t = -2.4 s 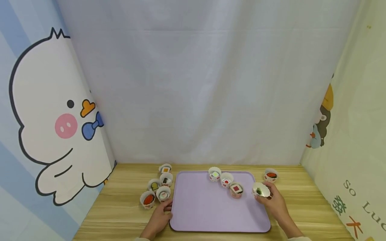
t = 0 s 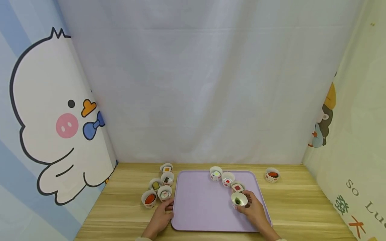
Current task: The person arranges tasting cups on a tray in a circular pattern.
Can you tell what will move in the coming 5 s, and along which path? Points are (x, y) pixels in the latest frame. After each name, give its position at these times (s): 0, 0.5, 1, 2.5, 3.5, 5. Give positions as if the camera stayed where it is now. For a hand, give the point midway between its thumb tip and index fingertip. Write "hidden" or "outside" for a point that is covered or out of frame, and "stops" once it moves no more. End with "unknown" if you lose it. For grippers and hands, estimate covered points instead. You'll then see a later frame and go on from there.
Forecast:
right hand: (234, 196) (235, 194) (241, 183) (267, 165) (268, 172) (268, 171)

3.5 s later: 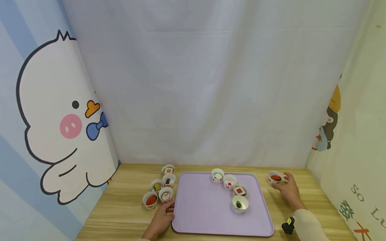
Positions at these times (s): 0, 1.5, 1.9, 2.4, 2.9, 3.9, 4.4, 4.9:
white cup with red roe sushi: (275, 178) (278, 178) (280, 175) (280, 175) (275, 183) (252, 203) (242, 213) (237, 218)
right hand: (271, 175) (271, 174) (272, 172) (272, 171) (267, 178) (245, 197) (234, 207) (231, 212)

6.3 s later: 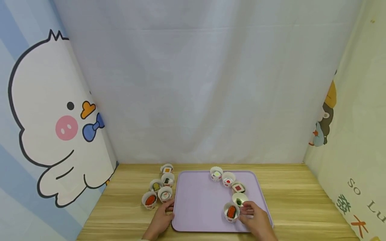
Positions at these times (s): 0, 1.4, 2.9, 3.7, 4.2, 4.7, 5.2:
right hand: (235, 206) (260, 194) (259, 197) stops

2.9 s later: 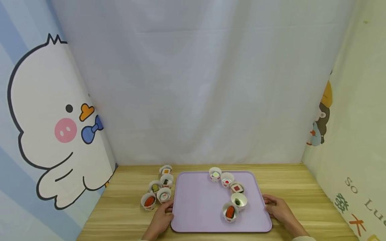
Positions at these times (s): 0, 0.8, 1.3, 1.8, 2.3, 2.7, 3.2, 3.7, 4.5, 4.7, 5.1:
white cup with red roe sushi: (148, 202) (148, 202) (148, 202) (148, 202) (148, 201) (148, 201) (147, 201) (145, 198) (171, 195) (179, 196) (193, 199)
left hand: (173, 203) (171, 201) (159, 192) (149, 189) (149, 193) (150, 194) (149, 195) (147, 191) (172, 188) (180, 190) (193, 193)

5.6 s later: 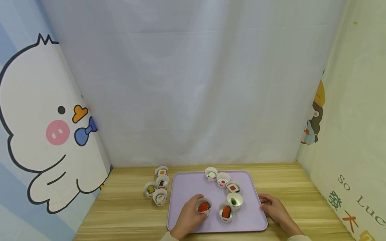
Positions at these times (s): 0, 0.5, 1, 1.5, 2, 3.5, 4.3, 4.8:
white cup with red roe sushi: (203, 206) (207, 208) (211, 209) stops
left hand: (202, 200) (205, 202) (209, 202) (206, 200) (199, 194) (154, 180) (147, 181) (148, 183)

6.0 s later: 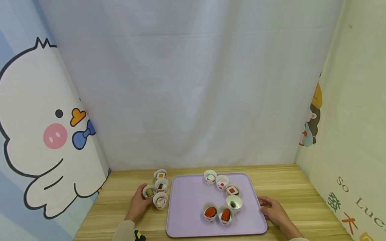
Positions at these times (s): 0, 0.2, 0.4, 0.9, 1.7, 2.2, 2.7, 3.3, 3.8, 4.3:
white cup with yellow-green sushi: (150, 192) (149, 192) (147, 192) (142, 192) (157, 191) (173, 191) (186, 193) (194, 198) (197, 200) (198, 202)
left hand: (150, 187) (150, 186) (149, 186) (145, 184) (159, 184) (174, 185) (187, 187) (194, 192) (197, 195) (198, 197)

